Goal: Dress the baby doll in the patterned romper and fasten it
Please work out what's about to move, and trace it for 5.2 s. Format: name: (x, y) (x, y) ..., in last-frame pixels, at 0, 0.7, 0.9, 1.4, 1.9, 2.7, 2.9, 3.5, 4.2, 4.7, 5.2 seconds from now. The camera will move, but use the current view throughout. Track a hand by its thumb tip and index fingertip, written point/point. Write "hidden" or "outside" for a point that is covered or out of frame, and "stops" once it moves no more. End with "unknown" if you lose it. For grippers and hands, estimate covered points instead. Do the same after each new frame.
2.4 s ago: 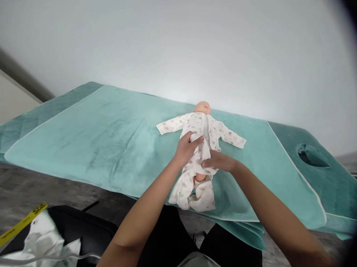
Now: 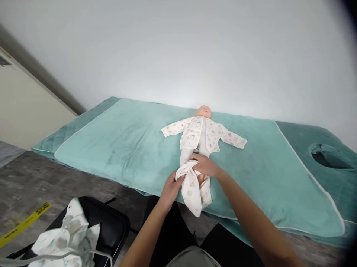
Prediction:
white patterned baby pants: (193, 185) (190, 175) (190, 175) (190, 175) (189, 179) (192, 172) (192, 171) (195, 164) (192, 164) (196, 159) (196, 163)
left hand: (185, 173)/(185, 174) (194, 147)/(191, 137) (195, 143)/(196, 137) (173, 139)/(171, 140) (184, 160)/(184, 159) (185, 158)/(184, 158) (184, 149)/(183, 147) (189, 129)/(186, 129) (193, 127)/(191, 129) (190, 124)/(188, 127) (187, 136)/(187, 134)
right hand: (193, 166)/(191, 164) (205, 144)/(209, 140) (203, 137)/(206, 137) (224, 148)/(226, 148) (200, 168)/(206, 166) (210, 150)/(210, 145) (208, 149)/(206, 138) (208, 130)/(210, 130) (205, 131)/(206, 132) (207, 125)/(211, 126) (211, 138)/(212, 139)

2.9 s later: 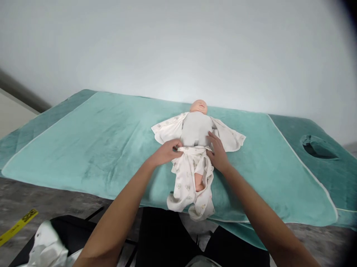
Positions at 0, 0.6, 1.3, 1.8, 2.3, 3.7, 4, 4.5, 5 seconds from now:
white patterned baby pants: (191, 177) (193, 167) (191, 166) (194, 160) (194, 164) (194, 160) (195, 163) (195, 161) (198, 158)
baby doll: (197, 125) (197, 125) (197, 125) (198, 118) (198, 121) (198, 119) (199, 119) (197, 117) (197, 116)
left hand: (182, 152)/(180, 150) (185, 127)/(182, 127) (189, 125)/(187, 128) (185, 122)/(183, 125) (183, 136)/(183, 134) (189, 127)/(190, 123) (193, 121)/(192, 124) (188, 121)/(188, 122) (183, 120)/(184, 118)
right hand: (208, 150)/(205, 137) (206, 127)/(208, 128) (203, 129)/(205, 130) (205, 122)/(208, 123) (211, 137)/(211, 137) unknown

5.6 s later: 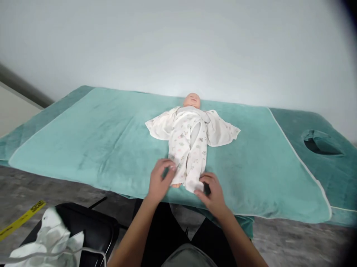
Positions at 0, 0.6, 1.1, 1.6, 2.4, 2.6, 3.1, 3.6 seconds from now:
white patterned baby pants: (187, 150) (185, 154) stops
left hand: (175, 168)/(176, 164) (169, 195)/(177, 191) (164, 163)/(168, 163) (173, 121)/(176, 122) (173, 125)/(173, 122) (172, 126)/(175, 123) (173, 130)/(178, 126) (175, 126)/(176, 124)
right hand: (194, 186)/(196, 178) (200, 200)/(193, 198) (207, 161)/(206, 160) (196, 114)/(198, 116) (201, 127)/(199, 126) (199, 129)/(197, 125) (199, 132)/(196, 122) (196, 125)/(196, 120)

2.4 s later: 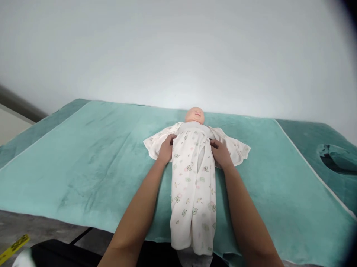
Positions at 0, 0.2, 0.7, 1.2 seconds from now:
left hand: (177, 144)/(177, 140) (176, 146)/(180, 142) (178, 152)/(183, 146) (180, 146)/(180, 143)
right hand: (209, 146)/(206, 144) (207, 149)/(204, 144) (207, 153)/(203, 140) (204, 145)/(203, 139)

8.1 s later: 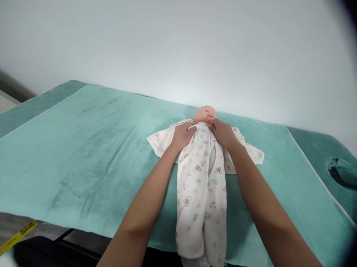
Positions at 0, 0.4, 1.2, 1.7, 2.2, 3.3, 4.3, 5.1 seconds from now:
white patterned baby pants: (201, 187) (200, 184) outside outside hidden (195, 185) (216, 203) (229, 235)
baby doll: (204, 128) (203, 127) (212, 135) (212, 135) (212, 135) (203, 126) (206, 130) (206, 130)
left hand: (196, 126)/(194, 132) (185, 129)/(186, 127) (185, 253)/(184, 238) (162, 260)/(167, 245) (195, 264)/(201, 264) (192, 129)/(190, 132) (182, 137)/(184, 134) (186, 169)/(190, 164)
right hand: (211, 125)/(210, 128) (207, 125)/(207, 124) (198, 260)/(191, 261) (221, 251)/(215, 242) outside (196, 125)/(201, 126) (218, 165)/(213, 157) (219, 187)/(212, 187)

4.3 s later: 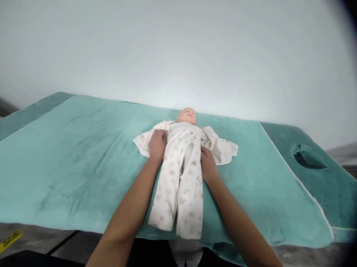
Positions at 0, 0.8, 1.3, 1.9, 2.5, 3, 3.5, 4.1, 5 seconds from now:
white patterned baby pants: (180, 179) (190, 202) stops
white patterned long-sleeved baby top: (185, 142) (185, 142) (185, 142) (185, 146) (185, 145) (189, 145) (190, 150) (185, 149) (186, 147)
left hand: (165, 137)/(167, 135) (169, 165)/(174, 161) (164, 173)/(166, 173) (148, 148)/(143, 145) (147, 150)/(145, 148) (161, 137)/(160, 136) (178, 176)/(181, 169) (152, 173)/(153, 172) (133, 134)/(134, 132)
right hand: (197, 158)/(192, 152) (199, 177)/(192, 179) (207, 176)/(202, 176) (223, 157)/(225, 158) (199, 169)/(197, 169) (221, 158)/(218, 158) (219, 163)/(217, 161) (212, 177)/(211, 175) (231, 141)/(231, 144)

